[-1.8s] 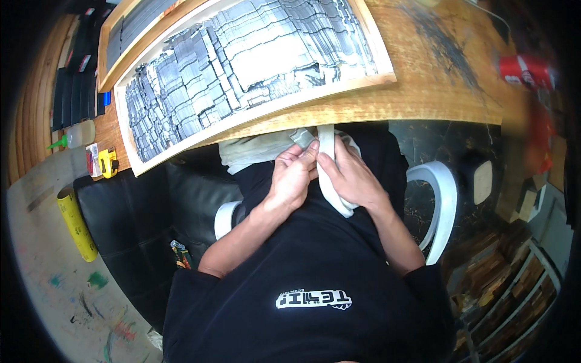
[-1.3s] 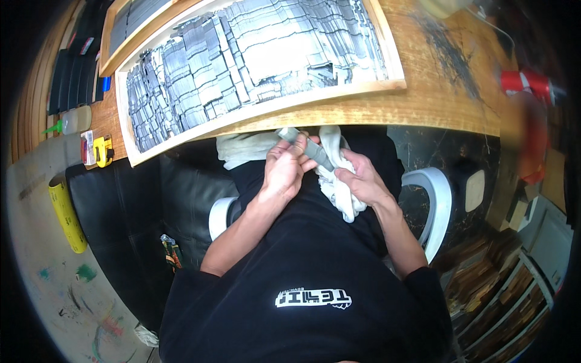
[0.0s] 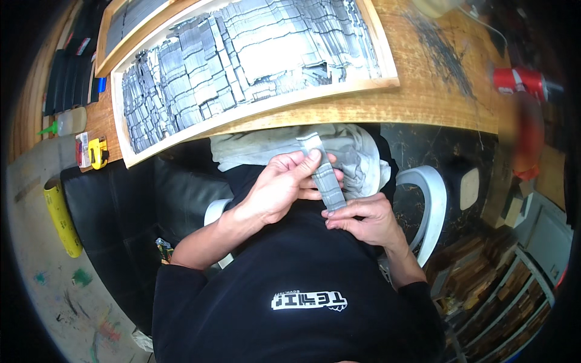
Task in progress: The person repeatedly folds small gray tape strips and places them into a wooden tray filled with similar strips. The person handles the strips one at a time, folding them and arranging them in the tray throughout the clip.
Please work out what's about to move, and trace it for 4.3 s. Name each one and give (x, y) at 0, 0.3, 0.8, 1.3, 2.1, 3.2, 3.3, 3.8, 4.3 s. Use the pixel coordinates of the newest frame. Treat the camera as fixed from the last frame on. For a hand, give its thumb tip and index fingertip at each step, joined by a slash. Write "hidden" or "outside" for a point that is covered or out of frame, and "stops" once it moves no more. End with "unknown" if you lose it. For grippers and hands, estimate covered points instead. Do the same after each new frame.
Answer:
gray segmented strip bundle: (324, 177) (321, 170) (344, 167) (317, 198) (287, 171) (284, 181) (284, 181) (285, 180) (287, 177)
left hand: (318, 158)/(330, 160) (324, 156)/(329, 152) (333, 164)/(357, 148) (328, 194)/(335, 186) (288, 176)/(294, 165) (291, 186)/(295, 172) (291, 186)/(296, 172) (293, 184)/(296, 170) (295, 182)/(297, 167)
right hand: (330, 225)/(329, 215) (316, 221)/(312, 207) (328, 193)/(339, 136) (314, 176)/(314, 162) (279, 184)/(274, 167) (287, 183)/(292, 177) (288, 183)/(292, 178) (291, 180)/(295, 175) (292, 177)/(295, 171)

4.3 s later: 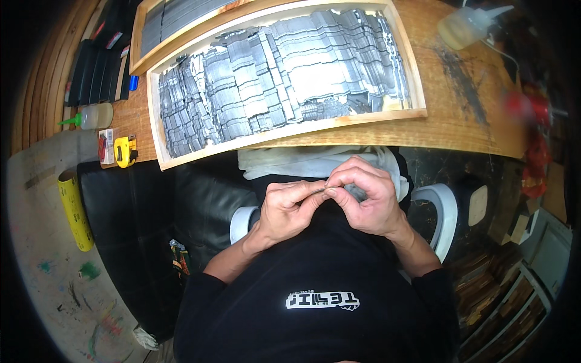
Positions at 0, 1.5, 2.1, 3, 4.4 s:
gray segmented strip bundle: (323, 190) (356, 131) (332, 186) (317, 193) (322, 196)
left hand: (328, 195)/(331, 181) (361, 137)/(371, 120) (338, 172)/(343, 170) (334, 197)/(335, 192) (331, 201)/(336, 189)
right hand: (329, 190)/(333, 186) (366, 137)/(365, 123) (332, 159)/(323, 158) (319, 194)/(321, 182) (325, 200)/(325, 190)

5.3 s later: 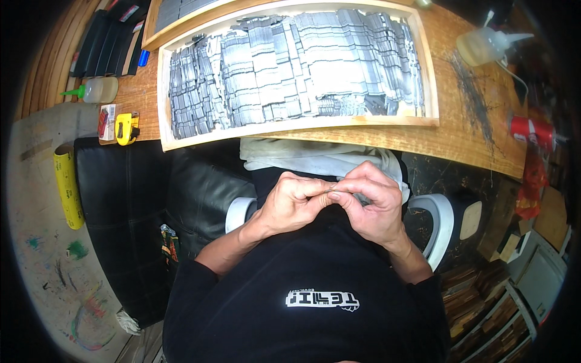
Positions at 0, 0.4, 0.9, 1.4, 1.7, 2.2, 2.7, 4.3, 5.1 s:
gray segmented strip bundle: (328, 191) (335, 189) (342, 164) (377, 146) (382, 137) (338, 187) (314, 189) (321, 194) (322, 197)
left hand: (338, 198)/(344, 186) (341, 195)/(347, 182) (360, 166)/(370, 149) (381, 145)/(396, 128) (381, 146)/(391, 138) (346, 171)/(354, 170) (326, 192)/(327, 184) (328, 198)/(330, 193) (328, 202)/(338, 190)
right hand: (332, 195)/(336, 187) (342, 190)/(345, 183) (510, 127)/(514, 121) (384, 152)/(388, 136) (381, 143)/(387, 132) (346, 155)/(334, 154) (317, 191)/(316, 183) (324, 200)/(325, 190) (324, 202)/(327, 193)

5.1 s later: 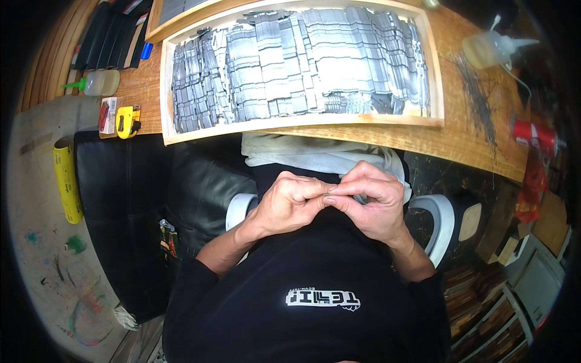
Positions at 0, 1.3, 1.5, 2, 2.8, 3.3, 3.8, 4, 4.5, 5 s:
gray segmented strip bundle: (326, 195) (333, 185) (352, 175) (377, 146) (327, 179) (327, 182) (328, 183) (328, 183) (329, 182) (333, 184)
left hand: (331, 200)/(341, 188) (344, 188)/(354, 173) (361, 178)/(376, 162) (366, 141)/(391, 128) (340, 183)/(346, 174) (336, 187)/(337, 182) (337, 188)/(341, 180) (334, 188)/(338, 180) (338, 189)/(336, 184) (343, 166)/(348, 170)
right hand: (327, 200)/(331, 191) (447, 166)/(450, 164) (495, 122)/(496, 118) (377, 153)/(381, 133) (328, 183)/(331, 169) (331, 187)/(331, 175) (329, 189)/(333, 179) (330, 188)/(332, 178) (328, 186)/(332, 176) (340, 150)/(328, 151)

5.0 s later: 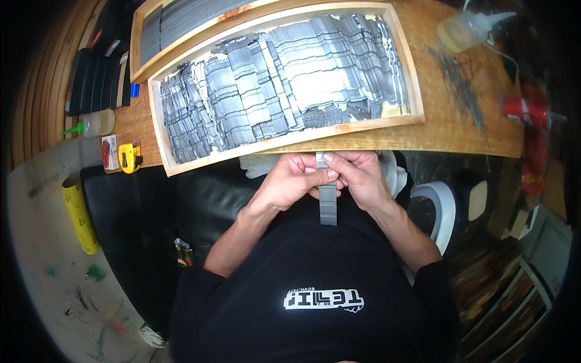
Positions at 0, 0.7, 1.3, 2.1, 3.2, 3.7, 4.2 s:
gray segmented strip bundle: (327, 190) (314, 196) (313, 197) (315, 198) (318, 193) stops
left hand: (334, 171)/(339, 174) (325, 197)/(324, 189) (318, 196)/(323, 186) (322, 201)/(328, 193) (322, 200)/(327, 196) (314, 197)/(326, 192) (316, 199)/(327, 193)
right hand: (329, 157)/(318, 159) (319, 201)/(316, 192) (316, 206)/(313, 194) (315, 203)/(315, 194) (315, 203)/(318, 184) (316, 200)/(316, 185) (316, 198)/(316, 187)

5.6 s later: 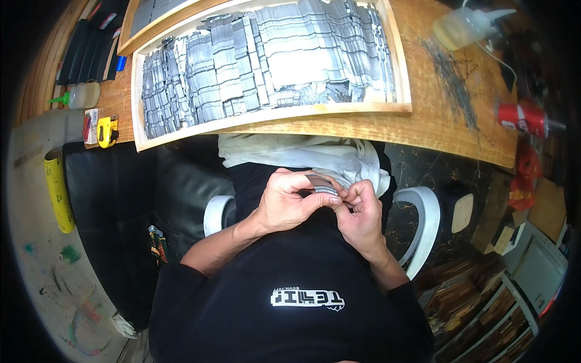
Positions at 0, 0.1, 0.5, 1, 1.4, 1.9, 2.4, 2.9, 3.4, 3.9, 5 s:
gray segmented strip bundle: (324, 187) (327, 189) (350, 189) (351, 176) (341, 185) (333, 174) (314, 189) (225, 142) outside outside (153, 11)
left hand: (337, 198)/(339, 191) (339, 198)/(341, 191) (354, 216)/(363, 175) (339, 145)/(356, 146) (353, 169)/(358, 159) (343, 164)/(348, 163) (325, 186)/(333, 186) (242, 120)/(239, 59) (124, 36)/(124, 28) (194, 39)/(174, 10) (186, 25)/(169, 10)
right hand: (329, 199)/(345, 196) (333, 199)/(350, 200) (340, 200)/(358, 209) (343, 206)/(362, 211) (334, 218)/(351, 221) (324, 211)/(344, 211) (308, 164)/(309, 160) (199, 104)/(196, 99) outside outside outside/(161, 1)

